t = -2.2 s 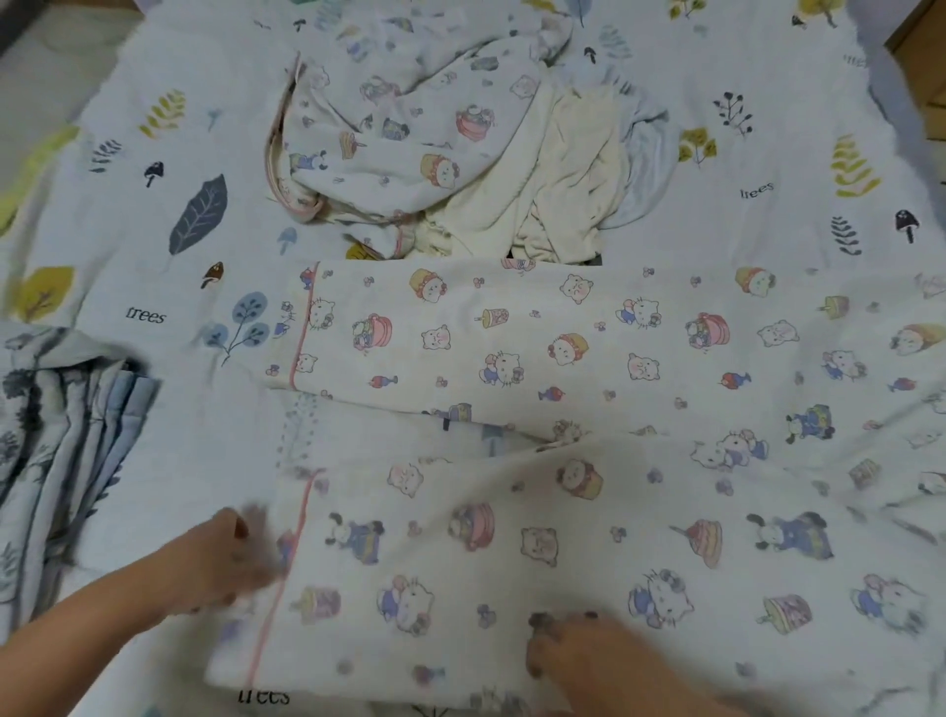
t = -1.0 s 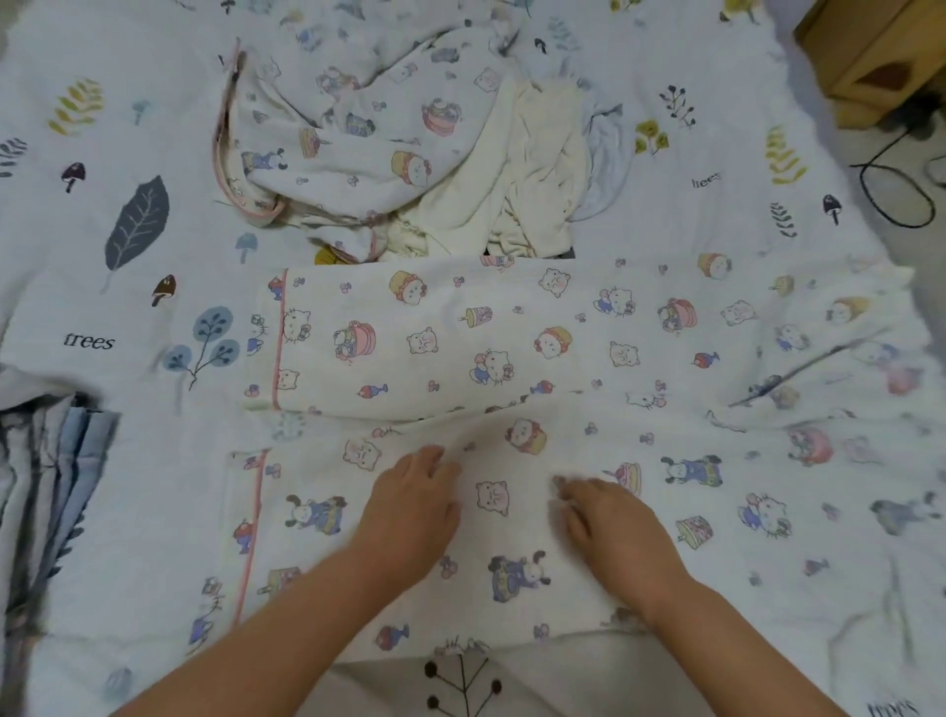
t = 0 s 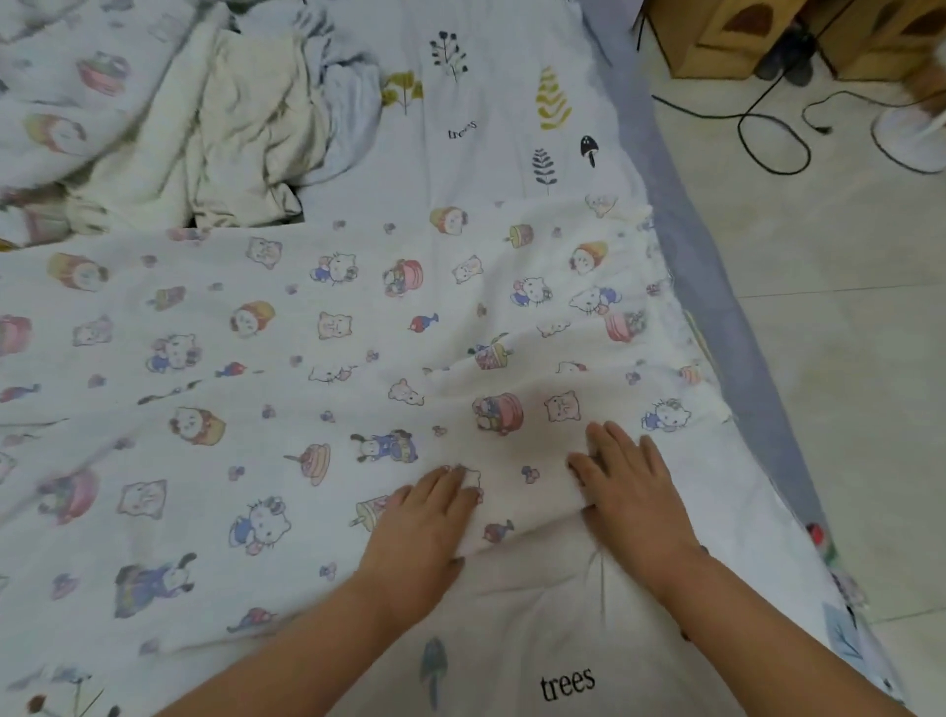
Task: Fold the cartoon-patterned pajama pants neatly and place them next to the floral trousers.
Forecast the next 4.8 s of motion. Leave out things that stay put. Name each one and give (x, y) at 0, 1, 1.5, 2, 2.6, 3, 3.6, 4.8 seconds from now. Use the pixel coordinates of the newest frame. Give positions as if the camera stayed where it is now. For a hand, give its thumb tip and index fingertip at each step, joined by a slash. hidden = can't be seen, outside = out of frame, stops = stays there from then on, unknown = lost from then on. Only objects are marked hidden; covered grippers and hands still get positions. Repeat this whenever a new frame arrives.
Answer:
cartoon-patterned pajama pants: (281, 407) (336, 326) (336, 325) (372, 310) (345, 323) (350, 322) (303, 339) (297, 329)
left hand: (449, 603)/(467, 515) (329, 329)/(301, 338) (311, 214)/(304, 231) (375, 212)/(347, 227) (476, 314)/(469, 279) (442, 382)/(461, 386) (440, 342)/(420, 302) outside
right hand: (612, 545)/(589, 487) (644, 269)/(645, 264) (613, 206)/(622, 208) (638, 230)/(658, 245) (658, 259)/(675, 285) (690, 290)/(707, 313) (585, 289)/(610, 253) (336, 388)/(339, 381)

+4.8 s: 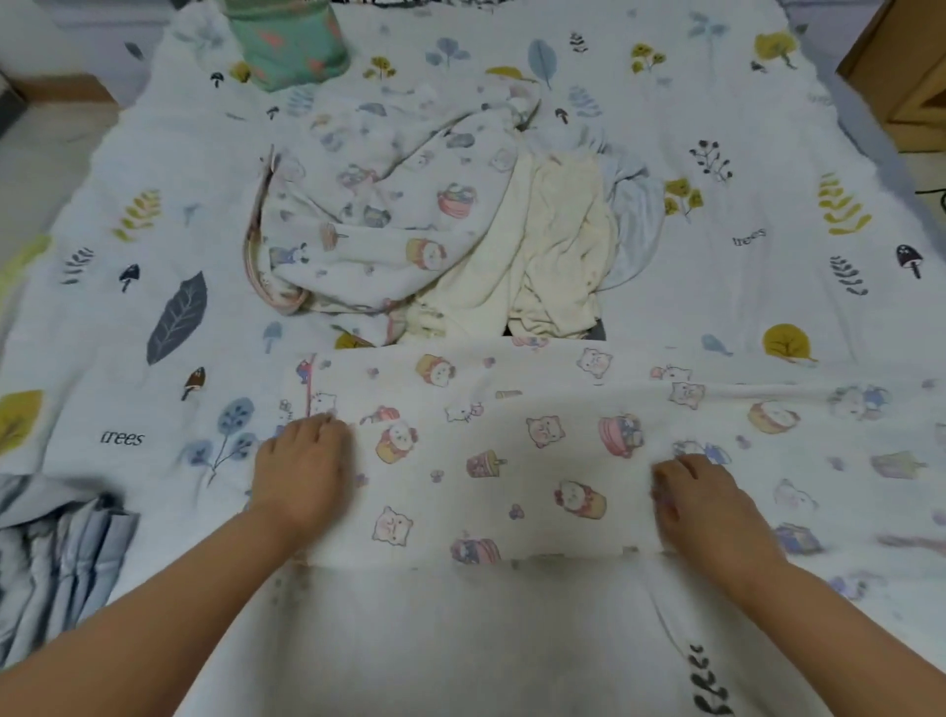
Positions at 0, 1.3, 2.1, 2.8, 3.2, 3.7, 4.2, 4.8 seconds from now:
cartoon-patterned pajama pants: (650, 451) (624, 423) (604, 489) (638, 483) (697, 471) (726, 504) (663, 513) (618, 514)
left hand: (335, 468)/(336, 434) (297, 442)/(283, 444) (231, 521)/(210, 522) (391, 441)/(402, 402) (692, 569)/(682, 513) (503, 444)/(483, 444) (417, 446)/(411, 461) (422, 424)/(419, 421)
right hand: (669, 511)/(670, 503) (618, 510)/(632, 489) (583, 632)/(603, 626) (577, 530)/(579, 487) (666, 459)/(628, 481) (759, 464)/(797, 430) (688, 505)/(697, 463) (642, 523)/(653, 462)

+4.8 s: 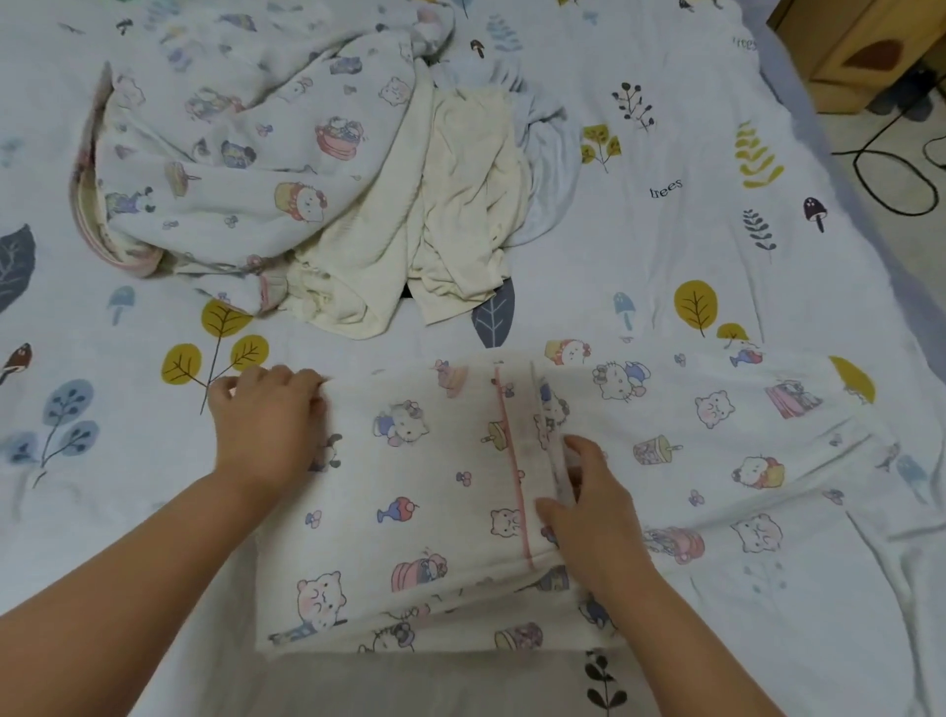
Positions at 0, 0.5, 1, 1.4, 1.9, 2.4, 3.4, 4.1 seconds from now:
cartoon-patterned pajama pants: (517, 488) (517, 476) (535, 490) (536, 486) (445, 458) (418, 489) (432, 491) (228, 551)
left hand: (301, 402)/(300, 399) (460, 510)/(442, 462) (480, 554)/(462, 511) (455, 570)/(442, 537) (231, 418)/(298, 426) (281, 479)/(270, 476) (320, 486)/(276, 468) outside
right hand: (540, 496)/(556, 430) (522, 540)/(534, 504) (774, 492)/(786, 507) (768, 422)/(796, 409) (397, 566)/(371, 511) (520, 518)/(543, 456) (523, 489)/(556, 426) (208, 589)/(232, 420)

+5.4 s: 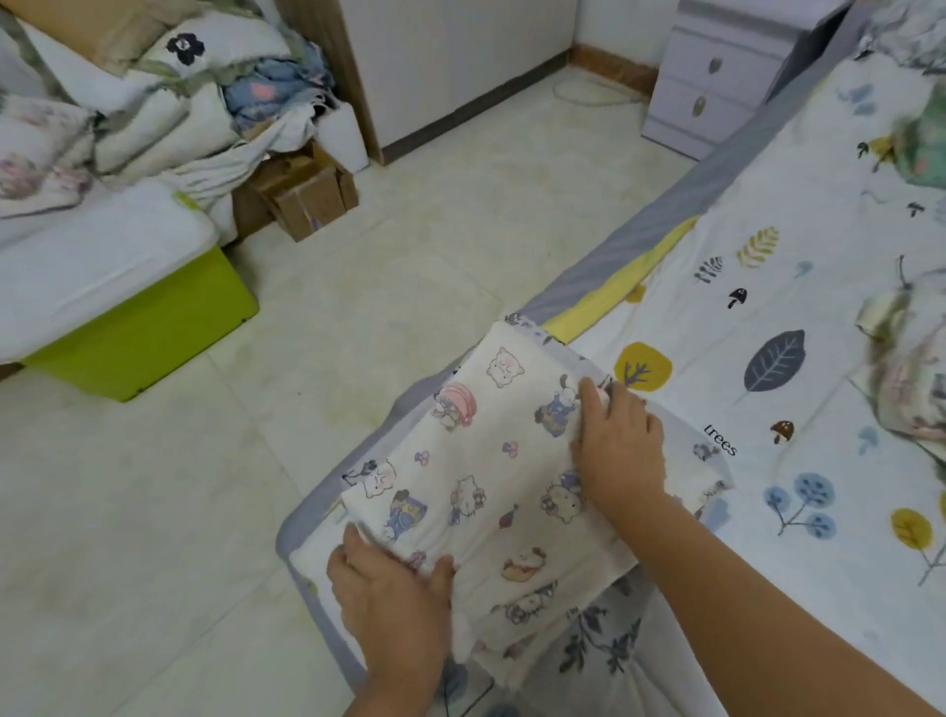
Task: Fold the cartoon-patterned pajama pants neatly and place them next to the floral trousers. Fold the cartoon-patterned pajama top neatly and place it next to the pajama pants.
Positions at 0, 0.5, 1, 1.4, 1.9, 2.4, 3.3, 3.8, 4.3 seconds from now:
cartoon-patterned pajama pants: (495, 495) (516, 478) (487, 441) (487, 441) (487, 441) hidden hidden hidden hidden
cartoon-patterned pajama top: (913, 362) (913, 362) (913, 362) (913, 362) (913, 362) (913, 362) outside outside hidden
left hand: (462, 579)/(371, 532) (467, 556)/(444, 518) (619, 600)/(608, 558) outside outside outside outside unknown
right hand: (587, 459)/(594, 393) (542, 560)/(570, 532) (802, 619)/(775, 585) outside outside outside outside unknown

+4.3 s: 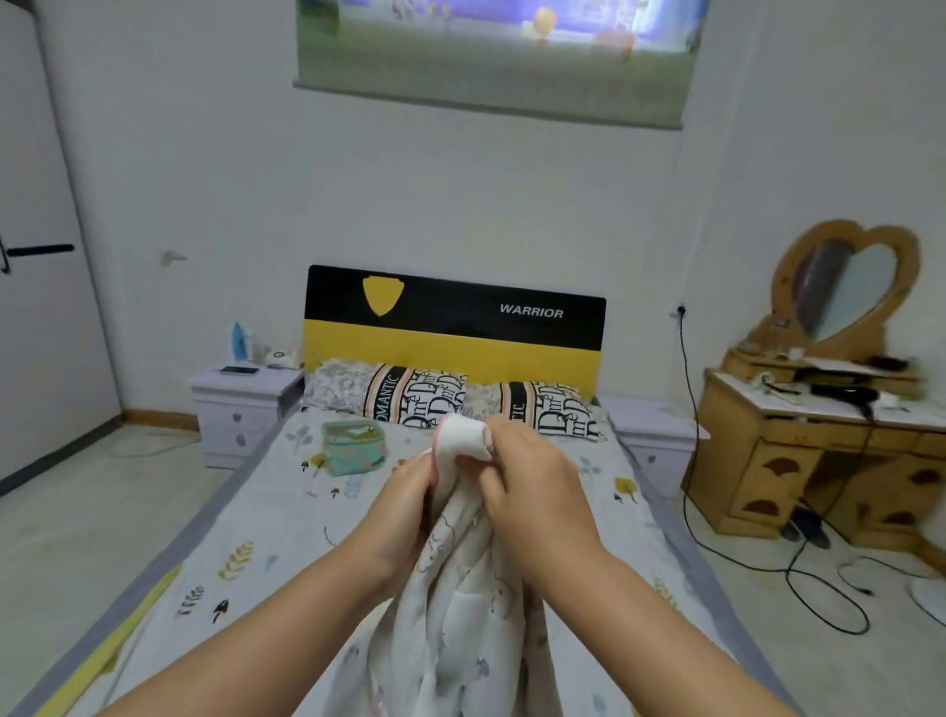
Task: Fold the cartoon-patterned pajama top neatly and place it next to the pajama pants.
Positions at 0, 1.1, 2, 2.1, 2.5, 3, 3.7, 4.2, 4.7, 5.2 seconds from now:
cartoon-patterned pajama top: (458, 599) (384, 661) (451, 697) (455, 701) outside outside outside outside outside outside
left hand: (463, 456)/(502, 475) (421, 507)/(395, 449) (336, 506)/(351, 530) (360, 507)/(369, 525) (306, 634)/(371, 569) (366, 592)/(364, 568) (352, 484)/(355, 481) (384, 669)/(384, 665) (387, 658)/(387, 643) (352, 695)/(354, 681)
right hand: (484, 451)/(474, 443) (628, 648)/(614, 623) (609, 571)/(613, 611) (603, 561)/(606, 600) (659, 670)/(623, 597) (667, 608)/(661, 612) (742, 500)/(767, 516) (553, 696)/(575, 716) (510, 654)/(521, 666) (524, 694)/(526, 700)

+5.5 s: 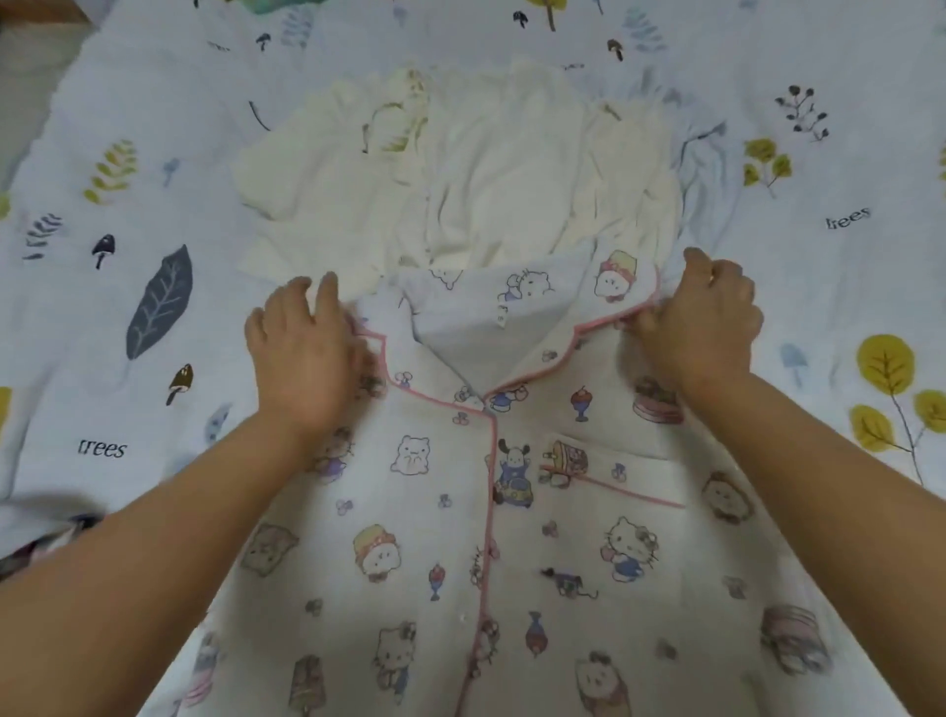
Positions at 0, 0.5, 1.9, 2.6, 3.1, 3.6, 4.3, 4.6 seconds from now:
cartoon-patterned pajama top: (495, 517) (496, 541) (482, 656) (512, 597) (497, 566) (478, 574) (477, 564) (477, 556)
left hand: (343, 333)/(321, 284) (357, 467)/(361, 438) (208, 527)/(204, 552) (328, 424)/(355, 410) (331, 379)/(301, 325) (294, 380)/(287, 371) (303, 343)/(298, 361) (319, 323)/(289, 297)
right hand: (638, 304)/(687, 253) (578, 478)/(591, 441) outside/(431, 696) outside/(507, 697) outside/(533, 593) outside/(589, 694) (670, 707)/(664, 637) (674, 694)/(712, 651)

